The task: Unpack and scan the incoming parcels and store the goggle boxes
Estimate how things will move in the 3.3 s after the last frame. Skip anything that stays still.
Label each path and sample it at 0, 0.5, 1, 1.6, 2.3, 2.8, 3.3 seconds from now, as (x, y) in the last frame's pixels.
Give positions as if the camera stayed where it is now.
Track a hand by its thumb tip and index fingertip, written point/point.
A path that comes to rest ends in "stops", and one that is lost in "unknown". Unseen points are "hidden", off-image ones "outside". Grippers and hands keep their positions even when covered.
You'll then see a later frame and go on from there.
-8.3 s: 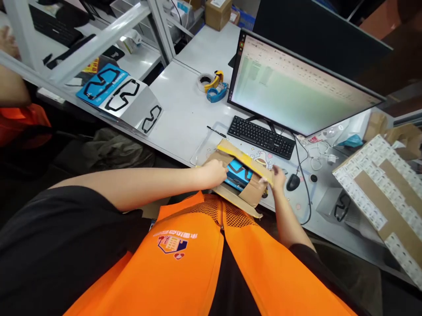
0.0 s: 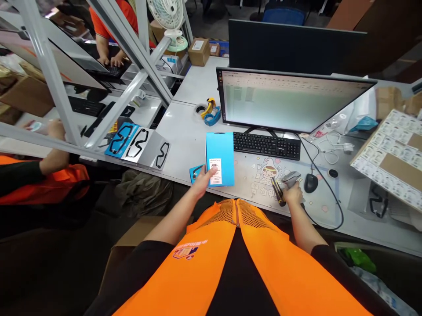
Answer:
blue goggle box: (220, 159) (247, 156) (208, 155) (166, 154) stops
blue goggle box: (196, 174) (196, 174) (196, 174) (196, 174) (216, 164) (226, 174) (213, 172)
grey barcode scanner: (291, 182) (267, 193) (270, 182) (277, 190) (275, 185) (286, 172) hidden
left hand: (216, 167)/(213, 164) (247, 167)/(235, 159) unknown
right hand: (285, 187)/(297, 181) (272, 203)/(268, 193) (269, 193)/(271, 187) (275, 198)/(278, 197) (274, 193)/(277, 192) (283, 188)/(281, 181) unknown

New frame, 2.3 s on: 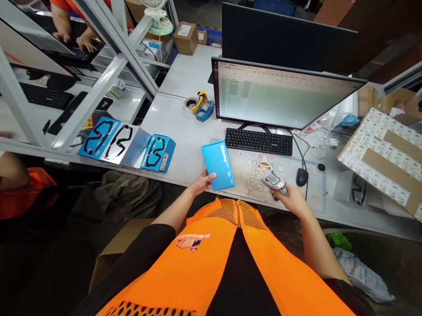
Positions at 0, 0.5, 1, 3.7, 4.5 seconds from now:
blue goggle box: (218, 165) (230, 176) (213, 173) (173, 154) (147, 149)
grey barcode scanner: (274, 183) (290, 171) hidden (222, 171) (222, 171)
left hand: (216, 174)/(218, 165) (217, 177)/(224, 172) (199, 175)/(213, 167) (8, 113)/(39, 116) (86, 164)/(95, 162)
right hand: (273, 190)/(275, 189) (285, 186)/(280, 178) unknown

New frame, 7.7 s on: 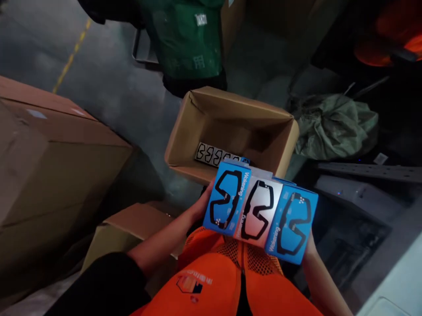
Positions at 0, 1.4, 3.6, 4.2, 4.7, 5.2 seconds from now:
blue goggle box: (293, 224) (226, 140) (215, 139) (250, 146) (237, 143) (236, 144)
blue goggle box: (226, 198) (207, 132) (206, 130) (208, 133) (227, 139) (226, 142)
white goggle box: (258, 210) (215, 132) hidden hidden hidden hidden
left hand: (210, 169)/(224, 172) (209, 137)/(200, 132) (213, 134)/(204, 132) (216, 135)/(204, 127) (232, 141)/(229, 137) (225, 135)/(222, 129)
right hand: (303, 214)/(286, 214) (223, 139)/(229, 137) (214, 142)/(220, 136) (245, 150)/(256, 144) (233, 149)/(237, 144) (233, 143)/(240, 139)

